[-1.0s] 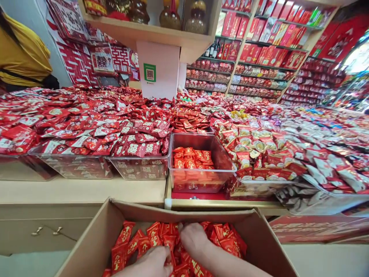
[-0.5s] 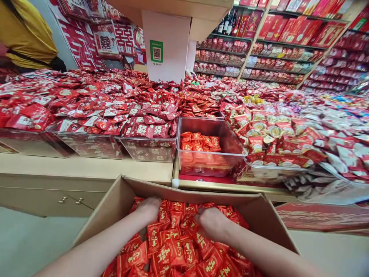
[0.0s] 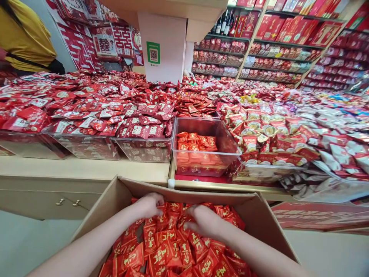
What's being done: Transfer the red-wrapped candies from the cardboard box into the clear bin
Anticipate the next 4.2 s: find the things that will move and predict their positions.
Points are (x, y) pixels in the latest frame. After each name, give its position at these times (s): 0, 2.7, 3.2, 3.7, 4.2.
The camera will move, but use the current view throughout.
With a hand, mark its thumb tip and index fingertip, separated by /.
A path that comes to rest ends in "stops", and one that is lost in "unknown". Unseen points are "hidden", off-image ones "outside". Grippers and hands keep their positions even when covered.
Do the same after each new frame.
right hand: (185, 229)/(186, 222) (183, 141)/(181, 143) (187, 139)/(188, 136) (187, 139)/(191, 137) (184, 134)/(189, 133)

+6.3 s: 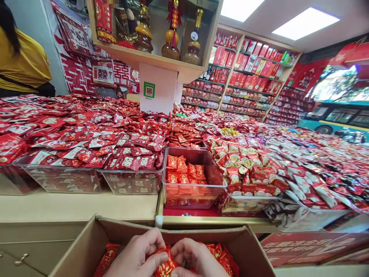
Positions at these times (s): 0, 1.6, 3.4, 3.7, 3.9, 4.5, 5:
red candy packet with gold lettering: (165, 263) (180, 169) (181, 165) stops
right hand: outside/(170, 263) (179, 179)/(179, 166) (186, 176)/(179, 161) (187, 173)/(183, 163) (186, 175)/(184, 174) outside outside/(179, 259)

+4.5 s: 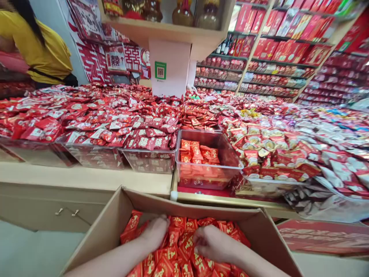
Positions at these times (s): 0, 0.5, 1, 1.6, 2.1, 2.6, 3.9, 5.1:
red candy packet with gold lettering: hidden (193, 229) (196, 218) (214, 146) (206, 151) stops
red candy packet with gold lettering: hidden hidden hidden hidden hidden hidden (191, 225) (182, 214)
left hand: (170, 222)/(171, 226) (180, 227)/(179, 234) (195, 221)/(194, 215) (190, 224)/(191, 222) unknown
right hand: (201, 251)/(196, 250) (194, 243)/(191, 227) (201, 215)/(198, 223) (221, 144)/(218, 141) (206, 157)/(208, 156) (211, 165)/(209, 162) (195, 221)/(197, 225) (182, 228)/(194, 221)

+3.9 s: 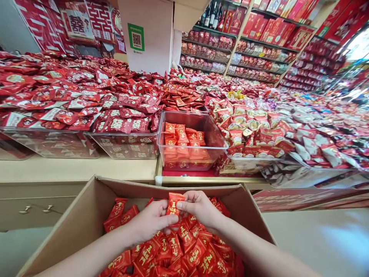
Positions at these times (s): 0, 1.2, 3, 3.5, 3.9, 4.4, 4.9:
red candy packet with gold lettering: (175, 208) (165, 199) (197, 137) (198, 134) stops
right hand: (177, 204)/(180, 208) (163, 213)/(177, 204) (206, 140)/(204, 143) (179, 231)/(169, 221) (176, 227)/(170, 221) (174, 200)/(179, 196) (178, 201)/(176, 203)

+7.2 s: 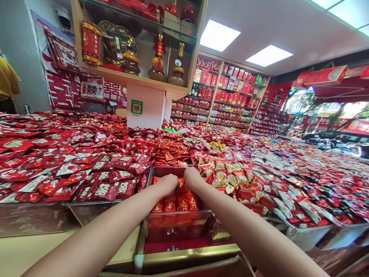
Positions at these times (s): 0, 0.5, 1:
right hand: (184, 176)/(184, 176) (181, 184)/(184, 182) (186, 179)/(186, 179)

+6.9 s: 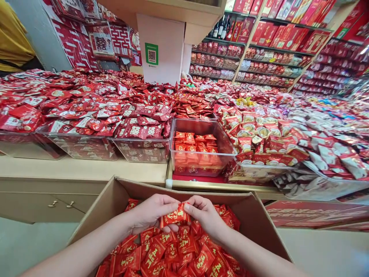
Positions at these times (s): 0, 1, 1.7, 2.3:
red candy packet with gold lettering: (175, 215) (171, 218) (183, 138) (177, 146)
left hand: (181, 206)/(183, 211) (177, 211)/(178, 201) (170, 207)/(178, 204) (170, 217)/(177, 214)
right hand: (185, 205)/(186, 211) (175, 237)/(181, 220) (183, 144)/(186, 138) (179, 158)/(181, 155)

